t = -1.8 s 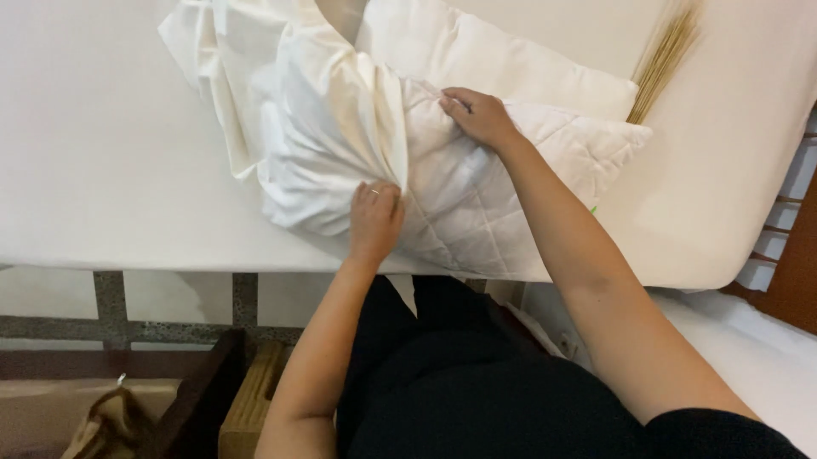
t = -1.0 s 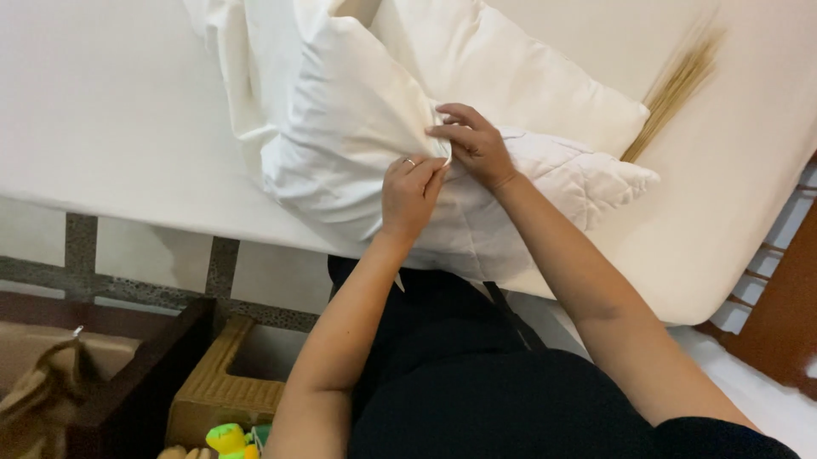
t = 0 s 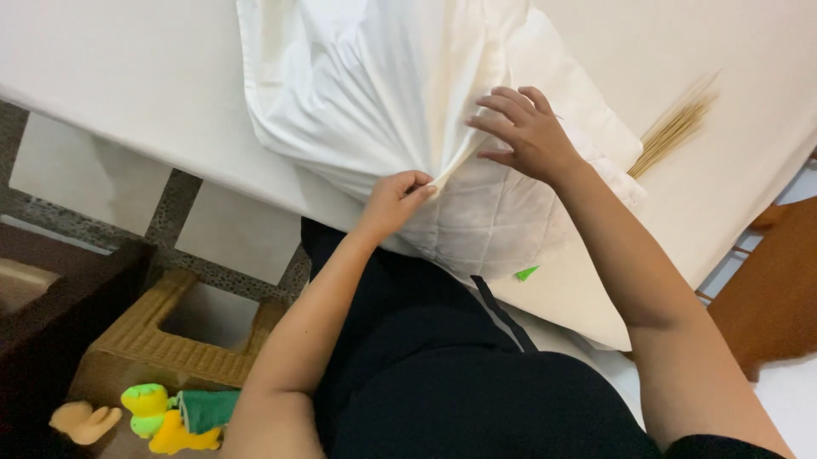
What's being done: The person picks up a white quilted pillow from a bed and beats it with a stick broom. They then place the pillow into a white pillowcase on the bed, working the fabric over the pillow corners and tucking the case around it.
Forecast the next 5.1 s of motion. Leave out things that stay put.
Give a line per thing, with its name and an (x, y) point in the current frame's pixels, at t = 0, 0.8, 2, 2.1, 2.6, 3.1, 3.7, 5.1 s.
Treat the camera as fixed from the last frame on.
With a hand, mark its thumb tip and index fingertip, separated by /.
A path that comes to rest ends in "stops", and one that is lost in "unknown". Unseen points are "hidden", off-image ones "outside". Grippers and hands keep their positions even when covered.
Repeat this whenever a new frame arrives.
white quilted pillow: (453, 159) (445, 146) (434, 149) (436, 151) (449, 149) (451, 152) (449, 158) (464, 165)
white pillowcase: (383, 89) (389, 93) (397, 76) (406, 72) (412, 68) (402, 93) (391, 111) (381, 118)
left hand: (432, 187)/(430, 185) (360, 91)/(352, 93) (312, 121)/(324, 105) (318, 124)/(331, 112) (327, 122)/(358, 108) (347, 163)/(353, 160) (401, 202)/(400, 196) (423, 209)/(408, 211)
right hand: (481, 152)/(475, 122) (496, 165)/(490, 156) (406, 80)/(403, 76) (424, 126)/(423, 122) (368, 126)/(370, 128) (392, 132)/(367, 101) (414, 149)/(410, 146) (453, 90)/(444, 88)

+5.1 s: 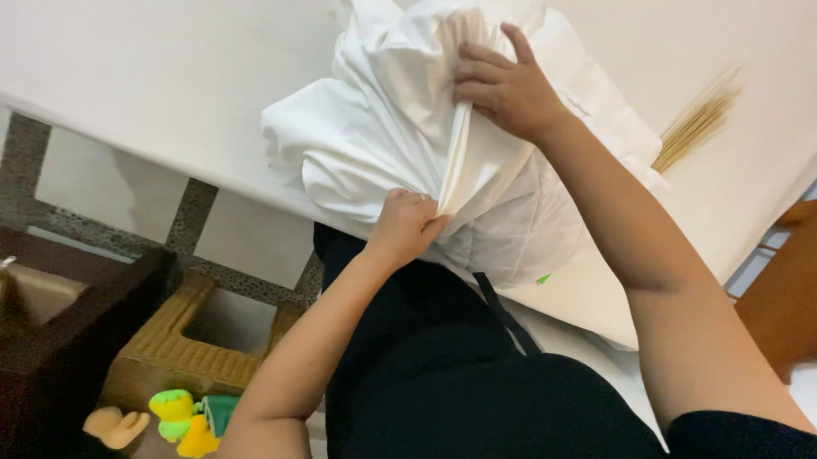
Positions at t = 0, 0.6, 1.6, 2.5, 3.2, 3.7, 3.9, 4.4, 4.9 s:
white quilted pillow: (485, 172) (529, 202) (529, 208) (517, 210) (520, 212) (524, 201) (522, 201) (493, 199) (469, 177)
white pillowcase: (402, 128) (427, 162) (428, 168) (424, 163) (430, 154) (423, 164) (414, 163) (414, 141) (391, 118)
left hand: (445, 216)/(429, 219) (430, 162)/(446, 142) (470, 144)/(463, 142) (394, 149)/(394, 144) (418, 196)/(417, 149) (352, 206)/(354, 185) (340, 202)/(340, 181) (325, 84)/(313, 62) (310, 177)/(288, 142)
right hand: (473, 98)/(465, 96) (494, 210)/(492, 188) (478, 199)/(476, 191) (472, 183)/(476, 173) (463, 180)/(463, 198) (516, 135)/(517, 143) (477, 141)/(489, 152) (552, 156)/(553, 169) (443, 229)/(488, 199)

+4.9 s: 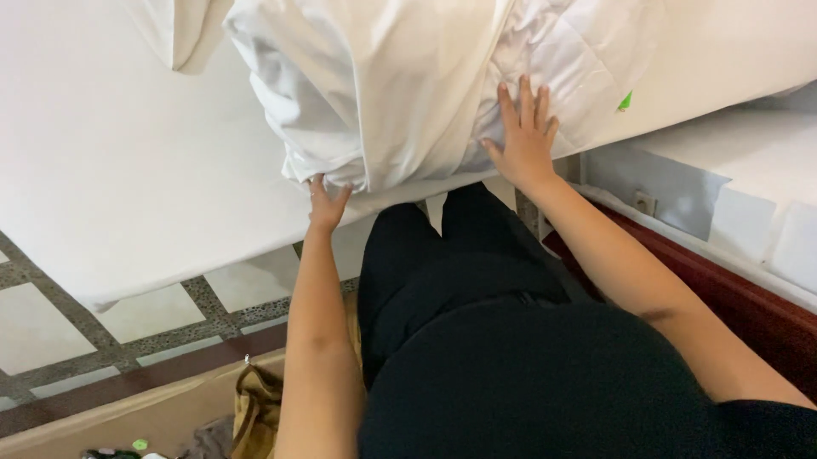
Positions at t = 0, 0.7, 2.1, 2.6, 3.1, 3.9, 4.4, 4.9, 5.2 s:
white quilted pillow: (472, 77) (470, 86) (464, 75) (445, 73) (482, 66) outside (478, 10) (471, 3) (480, 10)
white pillowcase: (370, 83) (378, 88) (372, 86) (397, 79) (405, 79) outside (335, 8) (336, 7) (367, 16)
left hand: (352, 186)/(317, 173) (329, 144)/(324, 140) (316, 185)/(306, 195) (316, 186)/(299, 191) (311, 33)/outside (203, 28)/(150, 4) (329, 125)/(324, 111) (421, 27)/(413, 30) (472, 59)/(466, 63)
right hand: (482, 145)/(502, 85) (503, 84)/(502, 36) (542, 129)/(546, 126) (560, 9)/(575, 19) unknown

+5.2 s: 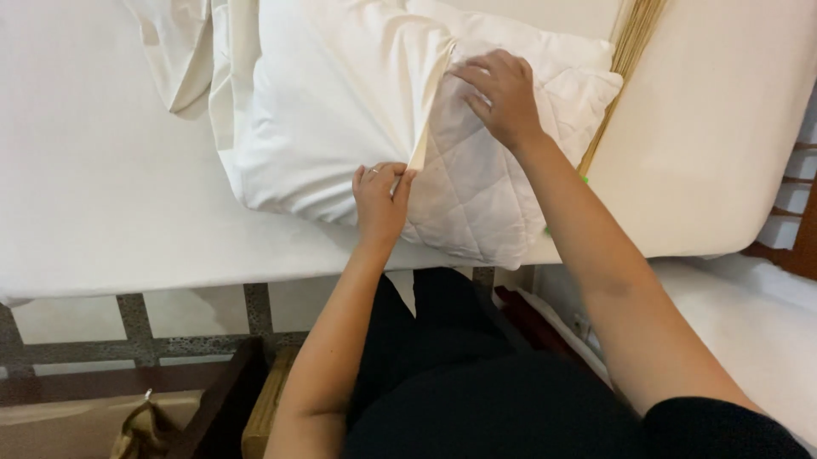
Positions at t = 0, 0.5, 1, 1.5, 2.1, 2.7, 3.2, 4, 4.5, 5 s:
white quilted pillow: (428, 134) (410, 140) (416, 143) (391, 157) (395, 156) (377, 163) (402, 150) (416, 151) (401, 151) (426, 163)
white pillowcase: (332, 115) (374, 123) (380, 123) (341, 133) (350, 127) (336, 132) (357, 132) (372, 142) (342, 135) (358, 140)
left hand: (411, 169)/(407, 170) (476, 200)/(473, 202) (300, 130)/(285, 126) (302, 162)/(296, 167) (279, 185)/(285, 169) (310, 178)/(321, 156) (350, 199)/(357, 194) (410, 228)/(411, 227) (388, 188)/(380, 177) (344, 181)/(325, 157)
right hand: (466, 96)/(461, 74) (550, 132)/(544, 124) (549, 139)/(538, 130) (405, 98)/(376, 84) (406, 134)/(399, 125) (353, 204)/(337, 198) (349, 174)/(327, 162) (402, 179)/(373, 177) (403, 126)/(391, 128) (439, 175)/(434, 170)

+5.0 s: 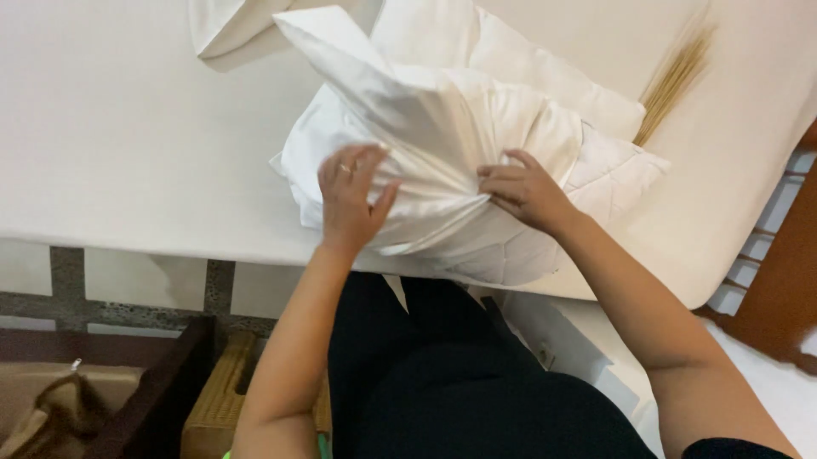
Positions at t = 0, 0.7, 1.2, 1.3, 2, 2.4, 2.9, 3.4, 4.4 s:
white quilted pillow: (485, 185) (502, 224) (491, 233) (491, 231) (486, 233) (487, 238) (493, 240) (495, 232) (502, 226)
white pillowcase: (421, 147) (428, 204) (417, 211) (419, 207) (411, 211) (412, 215) (421, 218) (422, 221) (430, 213)
left hand: (404, 186)/(391, 157) (364, 226)/(359, 183) (313, 191)/(316, 183) (331, 187)/(334, 172) (327, 194)/(314, 195) (363, 252)/(351, 249) (357, 207)/(363, 198) (356, 259)/(364, 219) (414, 163)/(404, 160)
right hand: (486, 198)/(482, 192) (412, 205)/(414, 183) (442, 197)/(436, 197) (460, 195)/(452, 208) (409, 207)/(424, 207) (425, 211)/(442, 205) (456, 250)/(468, 256) (392, 215)/(411, 209) (438, 217)/(448, 218)

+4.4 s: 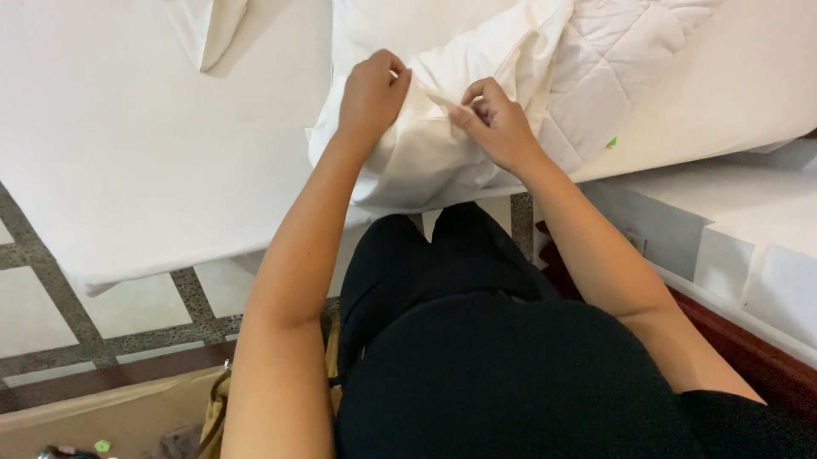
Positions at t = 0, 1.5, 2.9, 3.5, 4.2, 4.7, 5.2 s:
white quilted pillow: (517, 96) (519, 104) (461, 92) (461, 60) (484, 81) (446, 89) (476, 81)
white pillowcase: (440, 115) (437, 108) (409, 84) (401, 53) (457, 83) (434, 88) (464, 79)
left hand: (407, 71)/(397, 73) (393, 150)/(383, 124) (335, 163)/(329, 163) (299, 43)/(305, 53) (309, 132)/(292, 145) (317, 177)/(296, 194) (325, 32)/outside
right hand: (447, 112)/(460, 112) (463, 124)/(472, 121) (494, 176)/(520, 137) (499, 137)/(511, 133) (623, 162)/(623, 167) (583, 58)/(591, 74) (561, 3)/(587, 1)

